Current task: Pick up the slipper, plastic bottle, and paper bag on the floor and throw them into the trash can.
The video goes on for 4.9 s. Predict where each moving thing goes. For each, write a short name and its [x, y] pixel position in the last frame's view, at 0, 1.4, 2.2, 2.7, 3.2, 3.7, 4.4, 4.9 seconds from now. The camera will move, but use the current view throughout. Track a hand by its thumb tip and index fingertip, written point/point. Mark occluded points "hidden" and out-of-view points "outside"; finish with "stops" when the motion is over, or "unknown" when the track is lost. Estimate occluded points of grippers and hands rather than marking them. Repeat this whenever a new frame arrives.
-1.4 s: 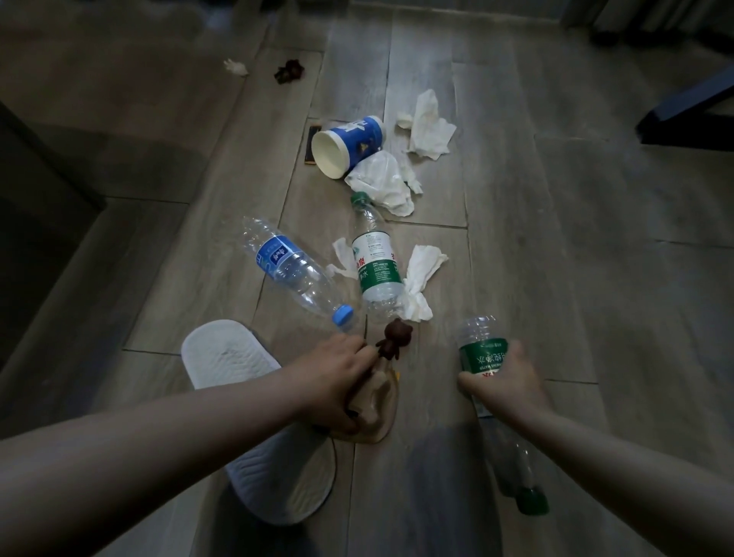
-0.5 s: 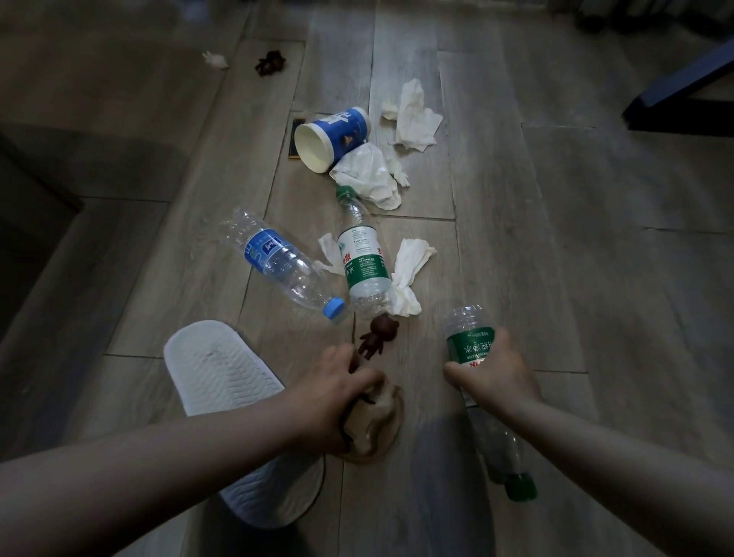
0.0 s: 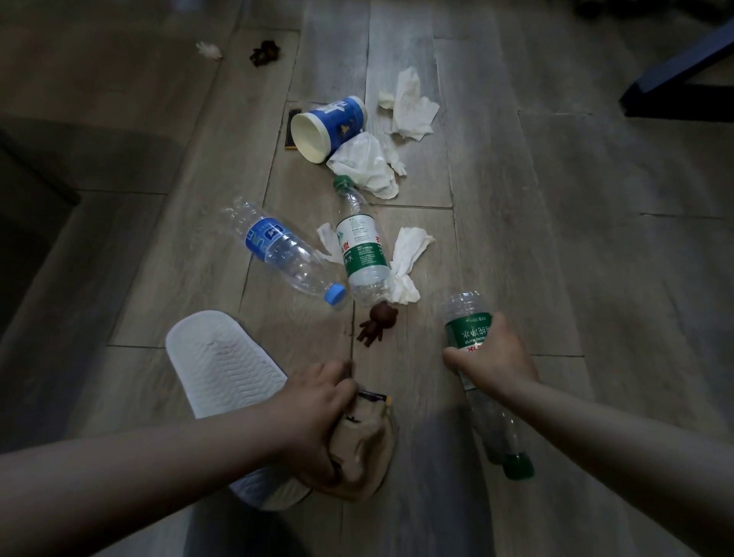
brown cardboard cup holder: [360, 448] [369, 429] [414, 355] [409, 356] [409, 350] [405, 334] [385, 310] [351, 292]
slim black box with orange ends: [367, 396] [381, 368] [397, 297] [392, 299] [391, 296] [388, 259] [366, 245] [306, 191]
green-label plastic bottle: [486, 384] [484, 383] [485, 381] [486, 383] [486, 382] [487, 383] [467, 381] [544, 367]
small brown bear figure: [377, 322] [377, 322] hidden hidden [369, 301] hidden hidden hidden
left hand: [344, 470]/[364, 383] [359, 448]/[377, 375] [410, 375]/[395, 318] [406, 378]/[393, 337] [407, 378]/[392, 322] [404, 377]/[396, 296] [384, 338]/[375, 280] [354, 332]/[330, 257]
right hand: [444, 353]/[480, 323] [444, 353]/[481, 320] [441, 349]/[481, 320] [442, 350]/[482, 320] [442, 349]/[483, 317] [443, 351]/[479, 319] [425, 350]/[468, 323] [505, 309]/[558, 306]

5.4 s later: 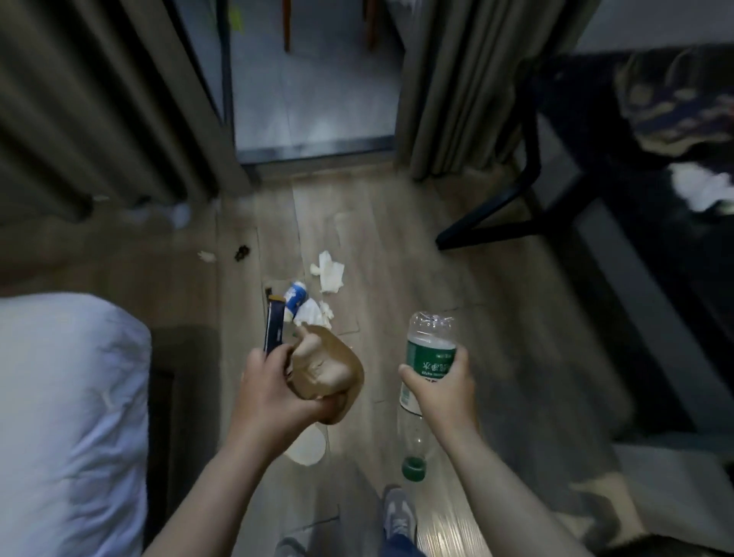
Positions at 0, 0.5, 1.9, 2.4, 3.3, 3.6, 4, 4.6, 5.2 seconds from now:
brown cardboard cup holder: [326, 370] [434, 241] hidden hidden hidden hidden hidden hidden hidden
slim black box with orange ends: [274, 327] [339, 129] hidden hidden hidden hidden hidden hidden hidden
green-label plastic bottle: [423, 390] [639, 330] hidden hidden hidden hidden hidden hidden hidden

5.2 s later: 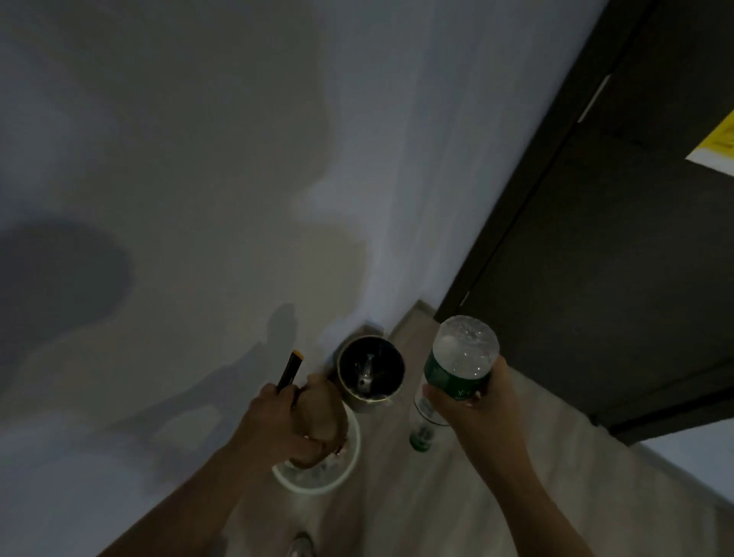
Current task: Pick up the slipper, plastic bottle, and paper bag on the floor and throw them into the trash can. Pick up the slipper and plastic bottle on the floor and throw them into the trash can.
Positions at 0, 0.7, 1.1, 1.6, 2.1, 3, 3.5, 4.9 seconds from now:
brown cardboard cup holder: [320, 418] [332, 460] [319, 433] [319, 433] [319, 433] [319, 433] hidden hidden
slim black box with orange ends: [289, 372] [308, 418] [300, 424] [300, 424] [300, 424] [300, 424] hidden hidden
green-label plastic bottle: [450, 380] [424, 368] [426, 384] [405, 354] [374, 368] [374, 368] hidden hidden
left hand: [323, 447]/[304, 403] [345, 416]/[328, 404] [334, 419]/[319, 404] [328, 406]/[319, 397] [334, 368]/[327, 357] [242, 358]/[215, 333] unknown
right hand: [423, 394]/[458, 348] [406, 342]/[420, 312] [397, 358]/[407, 326] [384, 339]/[403, 313] [391, 353]/[397, 332] [299, 314]/[279, 274] unknown

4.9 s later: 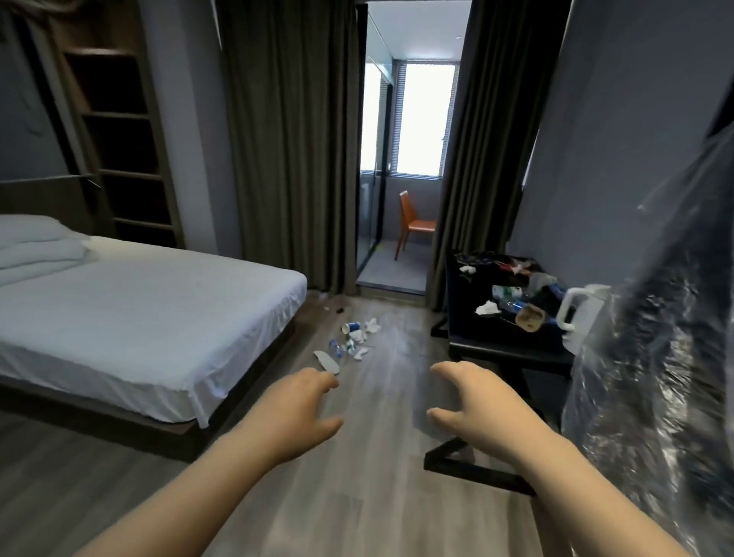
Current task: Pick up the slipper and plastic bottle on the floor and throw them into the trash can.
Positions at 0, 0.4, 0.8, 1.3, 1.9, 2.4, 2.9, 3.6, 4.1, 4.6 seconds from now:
left hand: [349, 413]/[345, 376] [323, 302]/[323, 290] [343, 270]/[342, 260] [348, 251]/[345, 247] [337, 241]/[335, 240] [339, 249]/[337, 250] [333, 270]/[329, 273] [325, 328]/[320, 329] [326, 351]/[318, 354] [325, 353]/[319, 353]
right hand: [423, 404]/[426, 358] [370, 302]/[376, 279] [379, 272]/[383, 259] [379, 252]/[379, 243] [360, 245]/[362, 241] [363, 251]/[364, 252] [359, 271]/[361, 271] [348, 323]/[350, 322] [348, 344]/[352, 342] [345, 344]/[350, 342]

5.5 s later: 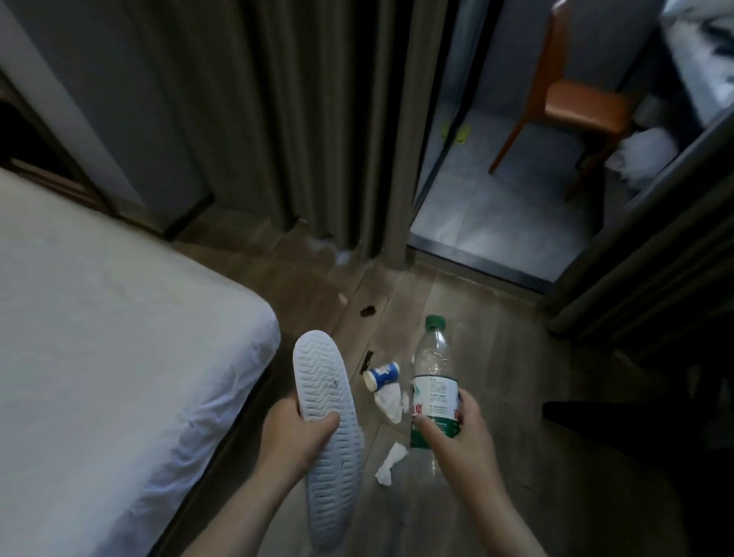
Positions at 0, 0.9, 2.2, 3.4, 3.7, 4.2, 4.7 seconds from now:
green-label plastic bottle: [435, 396] outside hidden hidden hidden hidden hidden
white slipper: [328, 436] [654, 180] hidden hidden hidden hidden hidden
left hand: [339, 416]/[328, 398] [730, 137]/[722, 118] unknown

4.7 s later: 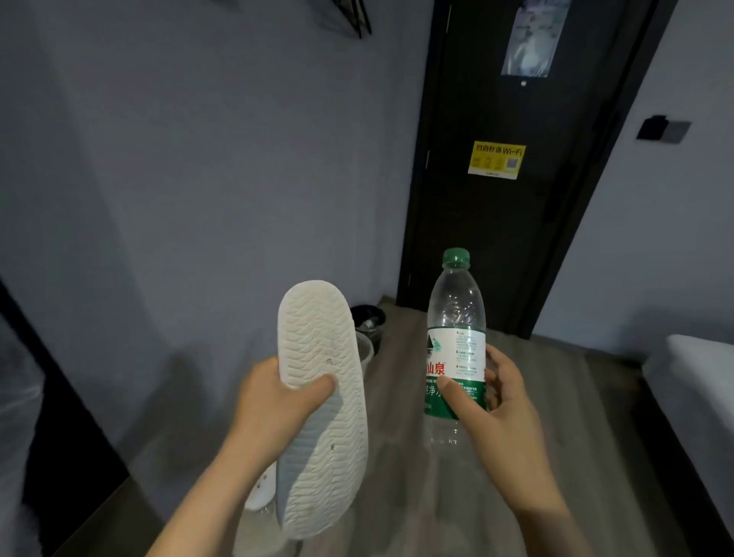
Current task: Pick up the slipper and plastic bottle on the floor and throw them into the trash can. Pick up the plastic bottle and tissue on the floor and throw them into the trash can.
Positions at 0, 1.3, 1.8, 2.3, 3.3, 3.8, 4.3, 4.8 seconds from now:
green-label plastic bottle: [455, 354] [409, 221] [398, 224] [387, 228] [379, 259] [362, 253] hidden hidden
white slipper: [322, 408] [352, 242] [353, 255] [351, 276] [369, 260] [365, 259] [369, 269] hidden
left hand: [333, 378]/[327, 375] [355, 235]/[352, 233] [353, 247]/[347, 250] [347, 269]/[341, 273] [360, 249]/[357, 250] [354, 249]/[350, 251] [336, 271]/[330, 276] [339, 355]/[327, 368]
right hand: [442, 382]/[477, 342] [407, 225]/[414, 218] [398, 229]/[402, 221] [387, 232]/[391, 227] [377, 253]/[383, 260] [374, 255]/[375, 259] [347, 263]/[337, 264] [323, 317]/[299, 321]

